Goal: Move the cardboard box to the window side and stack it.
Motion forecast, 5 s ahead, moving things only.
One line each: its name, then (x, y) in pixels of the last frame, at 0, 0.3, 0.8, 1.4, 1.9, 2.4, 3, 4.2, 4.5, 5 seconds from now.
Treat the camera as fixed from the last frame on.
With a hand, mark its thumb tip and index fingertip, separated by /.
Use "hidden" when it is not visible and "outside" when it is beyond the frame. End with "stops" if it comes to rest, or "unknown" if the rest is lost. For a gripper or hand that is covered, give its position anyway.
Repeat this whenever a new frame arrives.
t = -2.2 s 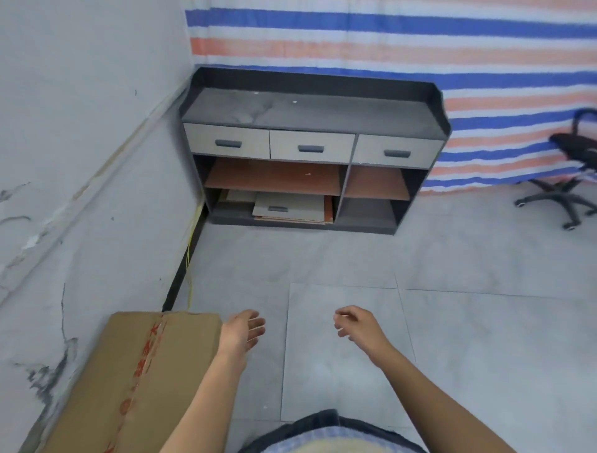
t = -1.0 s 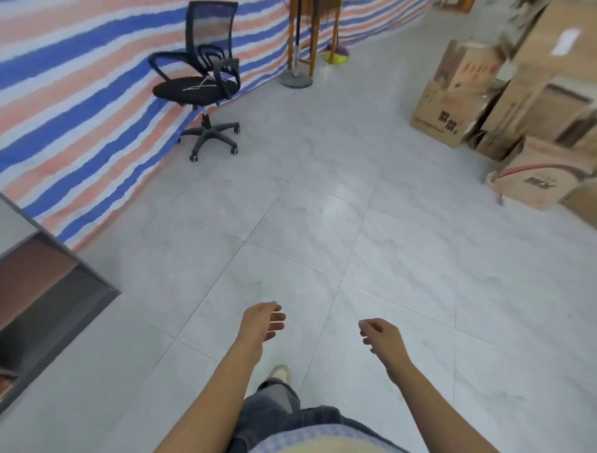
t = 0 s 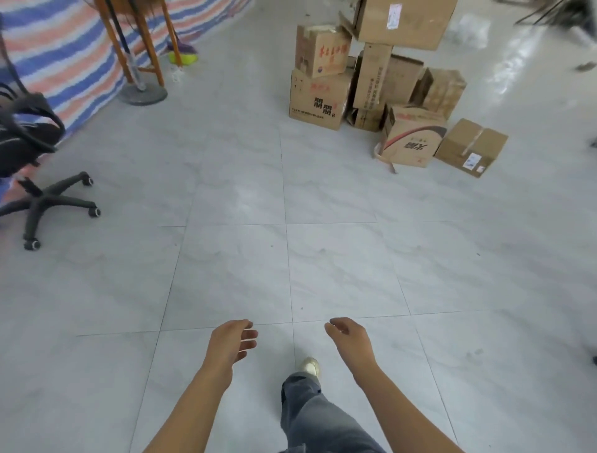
left hand: (246, 323)/(253, 328) (273, 226)/(279, 229) (278, 167)/(282, 169) (295, 137)/(298, 138) (321, 103)/(324, 104) (324, 81)/(326, 81) (324, 70)/(327, 70) (431, 62)/(433, 61) (449, 74)/(450, 73) (509, 81)/(510, 81)
right hand: (328, 323)/(329, 318) (337, 225)/(338, 222) (329, 183)/(328, 187) (334, 156)/(335, 159) (358, 109)/(359, 114) (358, 97)/(358, 102) (356, 85)/(355, 90) (454, 73)/(455, 78) (463, 83)/(466, 89) (536, 87)/(539, 93)

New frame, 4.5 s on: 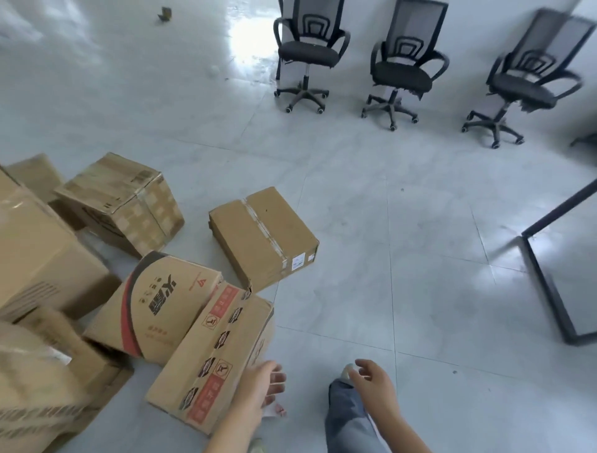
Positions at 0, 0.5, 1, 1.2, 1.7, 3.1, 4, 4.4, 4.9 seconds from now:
flat taped cardboard box with computer print: (264, 238) (264, 238) (264, 238) (264, 238) (264, 238) (267, 232) (264, 232) (266, 224) (269, 218)
left hand: (276, 367)/(284, 372) (355, 243)/(361, 247) (338, 175)/(344, 175) (324, 145)/(330, 146) (282, 140)/(287, 136) (292, 248)/(296, 254) (288, 245)/(293, 245) (281, 241)/(279, 243) (279, 239)/(273, 236)
right hand: (350, 371)/(353, 360) (412, 234)/(412, 230) (385, 177)/(384, 178) (366, 152)/(365, 152) (315, 126)/(313, 128) (262, 195)/(255, 192) (258, 191)/(252, 190) (257, 178)/(253, 179) (259, 172)/(249, 168)

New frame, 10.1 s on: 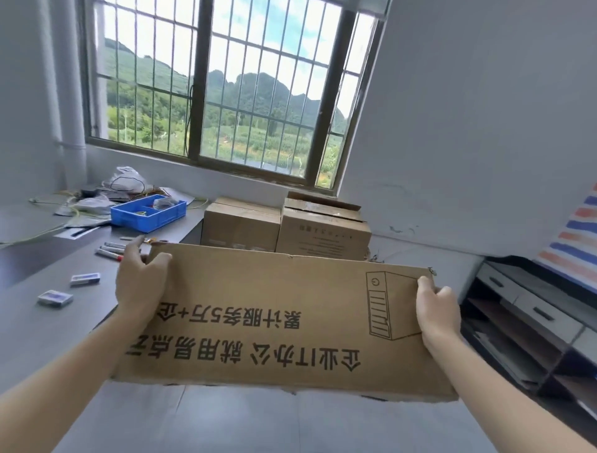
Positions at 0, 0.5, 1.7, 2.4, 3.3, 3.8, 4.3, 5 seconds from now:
flat taped cardboard box with computer print: (285, 322) (263, 255) (244, 176) (247, 180) (244, 188) (240, 189) hidden hidden
left hand: (169, 250)/(144, 234) (180, 208)/(185, 211) (198, 150)/(196, 143) (205, 162)/(208, 165) (209, 181)/(206, 187) (244, 222)/(246, 226) (300, 255)/(300, 255) (381, 298)/(380, 300)
right hand: (427, 277)/(427, 294) (348, 224)/(347, 235) (291, 167)/(291, 171) (282, 182)/(285, 187) (280, 201)/(283, 206) (284, 230)/(284, 232) (311, 270)/(313, 274) (368, 318)/(368, 330)

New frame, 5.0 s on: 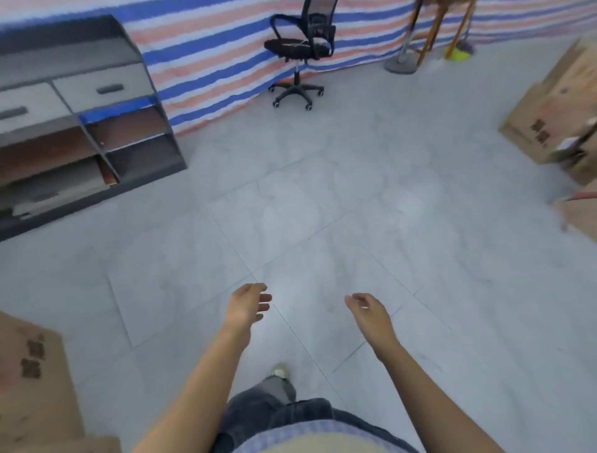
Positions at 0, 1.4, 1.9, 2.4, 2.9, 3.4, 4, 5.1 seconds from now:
left hand: (262, 287)/(268, 290) (429, 150)/(429, 154) (458, 105)/(461, 107) (495, 78)/(497, 81) (535, 82)/(539, 82) (583, 69)/(585, 70) outside outside
right hand: (347, 295)/(350, 293) (474, 170)/(475, 175) (487, 130)/(489, 135) (538, 91)/(538, 96) (569, 100)/(570, 105) outside outside outside

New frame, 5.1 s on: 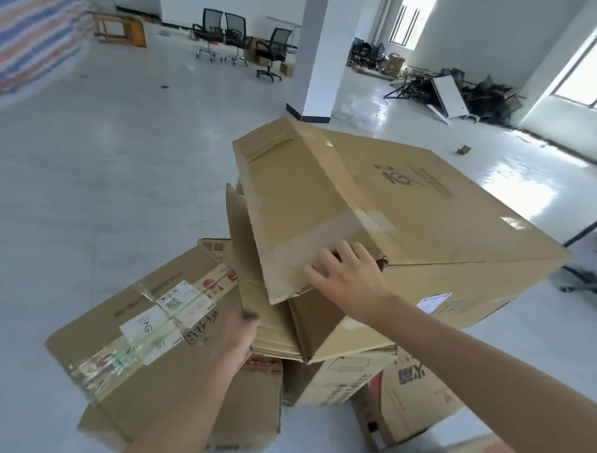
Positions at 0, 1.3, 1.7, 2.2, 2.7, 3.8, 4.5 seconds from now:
large open cardboard box with white label: (392, 234) outside outside hidden hidden hidden hidden
left hand: (257, 321)/(260, 313) outside unknown

